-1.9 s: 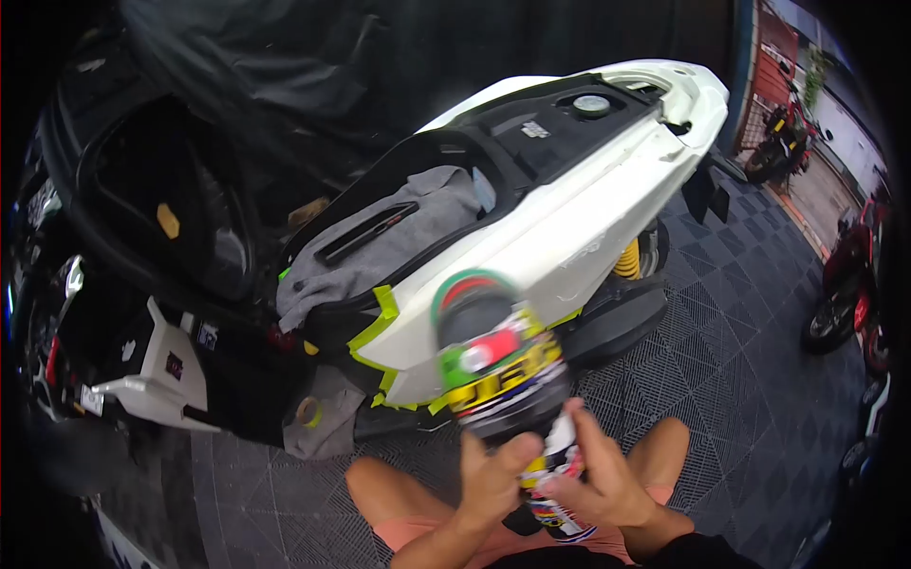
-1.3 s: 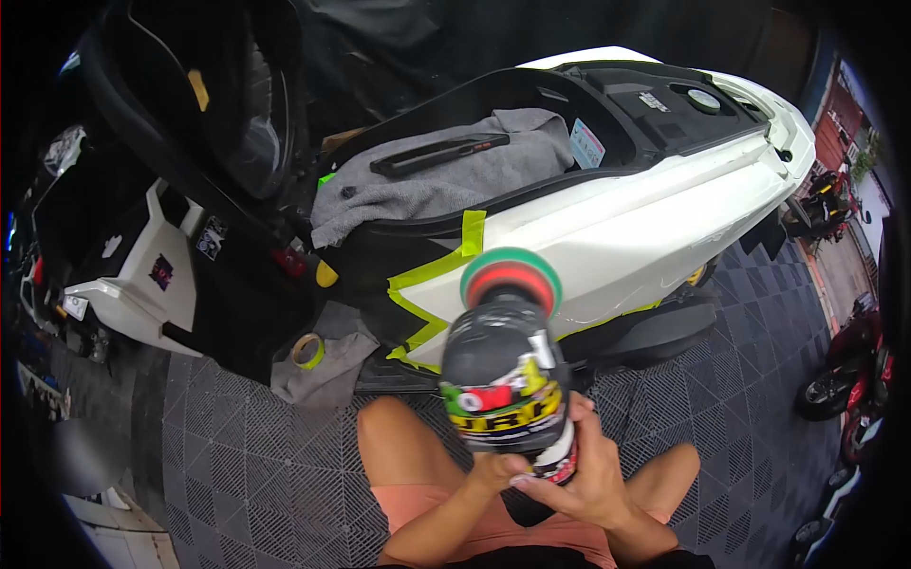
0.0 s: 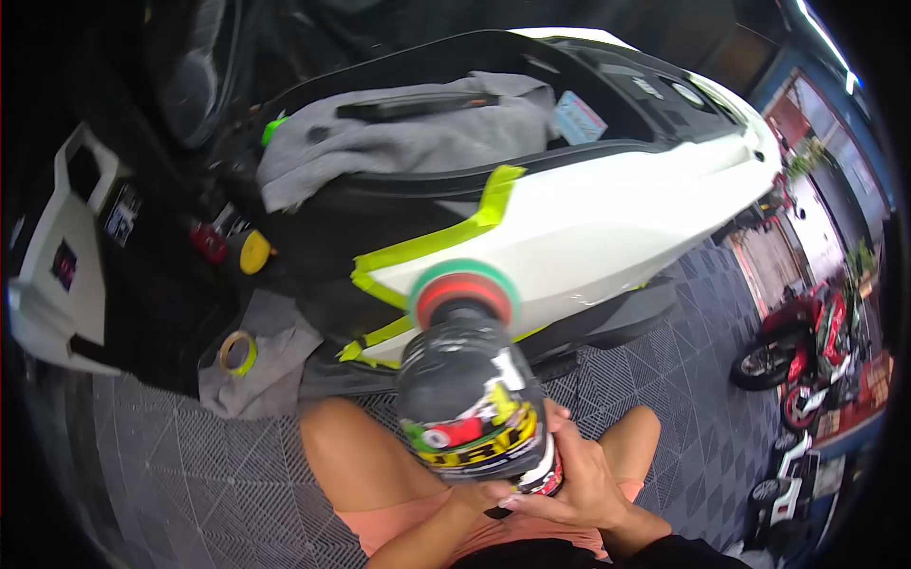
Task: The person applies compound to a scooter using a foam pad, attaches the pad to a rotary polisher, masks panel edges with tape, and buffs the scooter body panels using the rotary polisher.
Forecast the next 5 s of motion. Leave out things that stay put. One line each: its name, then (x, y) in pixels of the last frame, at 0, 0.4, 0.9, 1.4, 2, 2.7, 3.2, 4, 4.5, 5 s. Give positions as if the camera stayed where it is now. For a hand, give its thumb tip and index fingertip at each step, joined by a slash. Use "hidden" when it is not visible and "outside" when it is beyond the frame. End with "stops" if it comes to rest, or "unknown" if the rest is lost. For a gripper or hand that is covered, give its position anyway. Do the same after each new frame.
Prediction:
black sticker-covered rotary polisher with green pad: (468, 390) (562, 371) (616, 353) (540, 367) (464, 375) (497, 371) (478, 386) (636, 347) (649, 339) (558, 386)
left hand: (489, 511)/(544, 411) (599, 478)/(611, 407) (626, 473)/(614, 395) (554, 477)/(563, 401) (477, 477)/(503, 416) (495, 480)/(519, 410) (499, 487)/(546, 402) (661, 451)/(646, 378) (674, 445)/(657, 380) (603, 459)/(603, 385)
right hand: (505, 505)/(540, 415) (586, 502)/(612, 400) (585, 492)/(617, 411) (532, 504)/(571, 430) (474, 511)/(516, 426) (516, 523)/(560, 421) (523, 509)/(558, 420) (630, 487)/(658, 382) (632, 479)/(656, 379) (584, 464)/(605, 386)

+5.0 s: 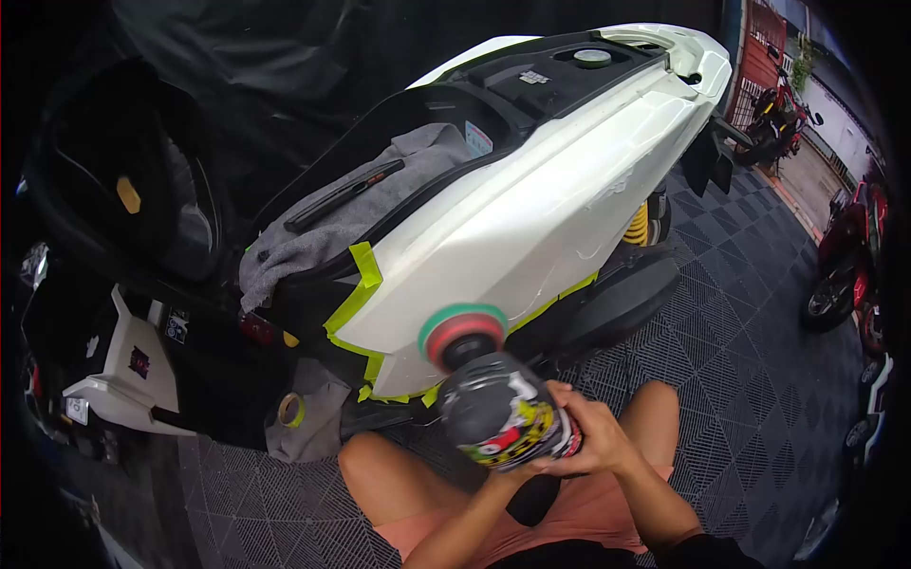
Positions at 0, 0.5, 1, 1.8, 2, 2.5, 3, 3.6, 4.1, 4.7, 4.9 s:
black sticker-covered rotary polisher with green pad: (492, 398) (546, 363) (582, 339) (643, 265) (629, 294) (648, 280) (674, 227) (683, 229) (692, 214) (700, 207) (693, 212)
left hand: (544, 466)/(552, 391) (578, 430)/(558, 374) (605, 415)/(595, 345) (685, 329)/(647, 282) (688, 341)/(652, 288) (712, 319)/(672, 272) (726, 281)/(671, 254) (739, 264)/(698, 216) (754, 239)/(724, 191) (757, 233)/(728, 178) (760, 232)/(730, 179)
right hand: (538, 471)/(547, 393) (558, 441)/(566, 371) (591, 429)/(614, 325) (692, 338)/(659, 280) (682, 344)/(652, 280) (697, 334)/(668, 272) (717, 298)/(680, 245) (706, 324)/(677, 284) (695, 337)/(668, 301) (693, 334)/(656, 289) (697, 328)/(657, 282)

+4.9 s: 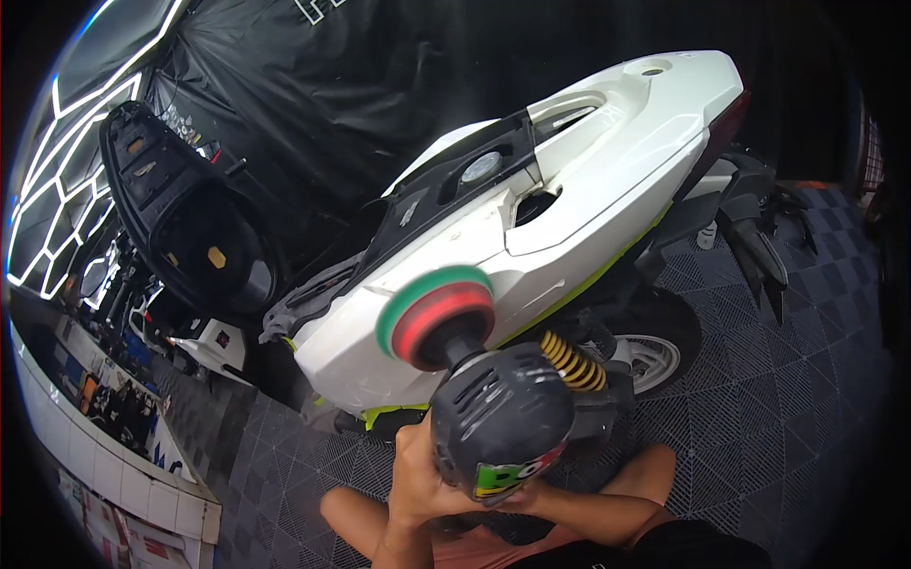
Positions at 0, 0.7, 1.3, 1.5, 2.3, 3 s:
black sticker-covered rotary polisher with green pad: (498, 403) (440, 426) (435, 428) (511, 398) (402, 434) (517, 411)
left hand: (526, 487)/(483, 402) (475, 498)/(442, 434) (461, 498)/(436, 439) (485, 490)/(445, 405) (450, 486)/(437, 441) (483, 484)/(452, 408)
right hand: (441, 499)/(446, 441) (439, 505)/(449, 445) (441, 507)/(456, 435) (468, 511)/(460, 469) (412, 494)/(427, 437) (467, 494)/(472, 428)

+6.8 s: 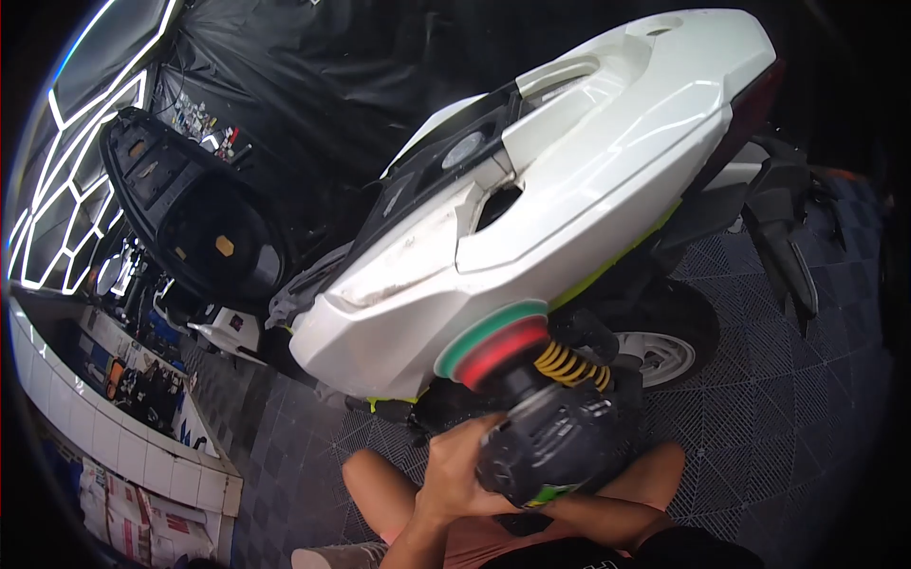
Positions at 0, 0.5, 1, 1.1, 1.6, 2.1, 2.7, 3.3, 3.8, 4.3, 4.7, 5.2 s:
black sticker-covered rotary polisher with green pad: (549, 430) (528, 458) (506, 445) (532, 437) (494, 428) (609, 380) (521, 418) (569, 396) (586, 391) (615, 376) (605, 386) (636, 369)
left hand: (537, 488)/(504, 418) (508, 498)/(485, 429) (529, 495)/(500, 445) (546, 497)/(518, 438) (541, 502)/(509, 441) (637, 494)/(575, 401) (595, 501)/(532, 420) (623, 506)/(564, 418) (628, 500)/(571, 418) (662, 475)/(612, 382) (679, 481)/(624, 404) (700, 454)/(640, 388)

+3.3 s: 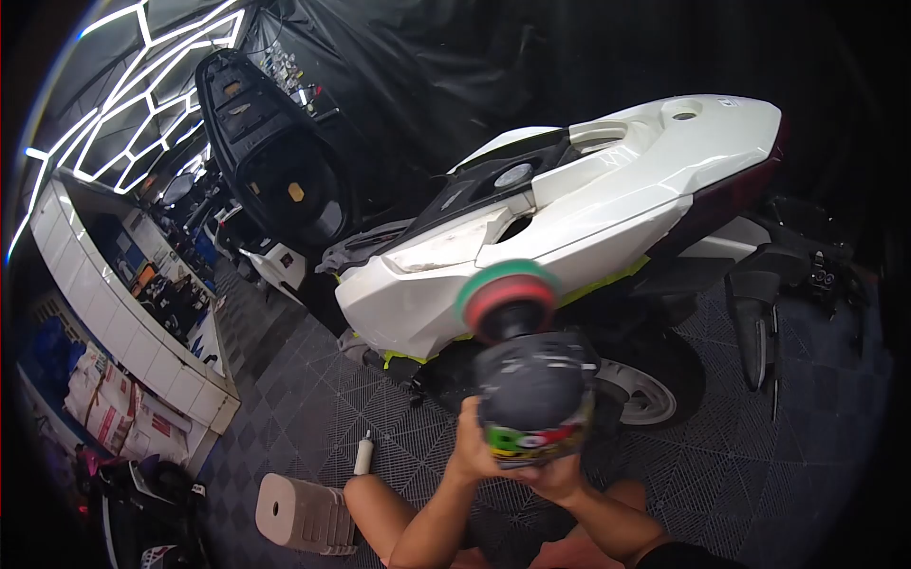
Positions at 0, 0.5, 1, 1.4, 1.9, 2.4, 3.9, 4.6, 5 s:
black sticker-covered rotary polisher with green pad: (532, 380) (547, 382) (576, 380) (559, 380) (590, 378) (610, 374) (657, 354) (648, 354) (617, 363)
left hand: (542, 477)/(524, 395) (548, 474)/(530, 398) (580, 465)/(562, 376) (586, 469)/(568, 397) (615, 461)/(582, 389) (631, 453)/(593, 384) (670, 446)/(634, 369) (666, 450)/(633, 367) (634, 460)/(608, 378)
right hand: (500, 473)/(529, 404) (497, 475)/(531, 407) (510, 466)/(526, 417) (530, 471)/(554, 406) (543, 467)/(550, 419) (540, 466)/(539, 427) (603, 460)/(572, 422) (601, 466)/(580, 419) (582, 464)/(578, 423)

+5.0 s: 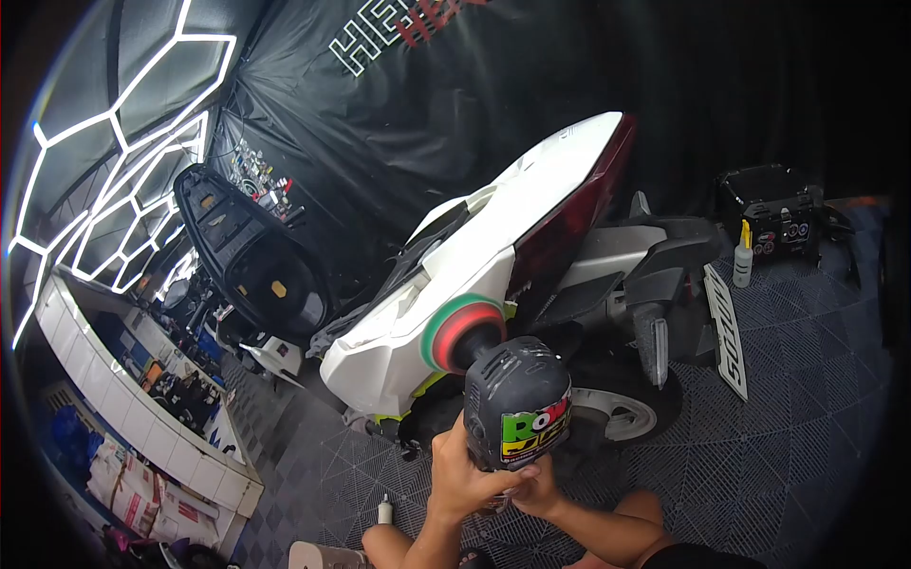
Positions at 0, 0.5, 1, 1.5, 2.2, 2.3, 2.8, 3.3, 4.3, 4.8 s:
black sticker-covered rotary polisher with green pad: (511, 390) (486, 403) (476, 400) (464, 405) (464, 420) (444, 425) (444, 432) (463, 423) stops
left hand: (535, 467)/(502, 403) (507, 477)/(485, 423) (489, 482)/(476, 419) (477, 482)/(462, 424) (483, 485)/(461, 426) (465, 486)/(451, 436) (455, 484)/(439, 433) (471, 481)/(445, 424) (490, 478)/(457, 419) (480, 477)/(451, 434)
right hand: (501, 476)/(497, 443) (475, 489)/(486, 444) (461, 491)/(493, 422) (458, 491)/(486, 426) (457, 494)/(474, 440) (447, 500)/(468, 437) (438, 500)/(455, 436) (442, 500)/(463, 433) (455, 502)/(463, 445) unknown

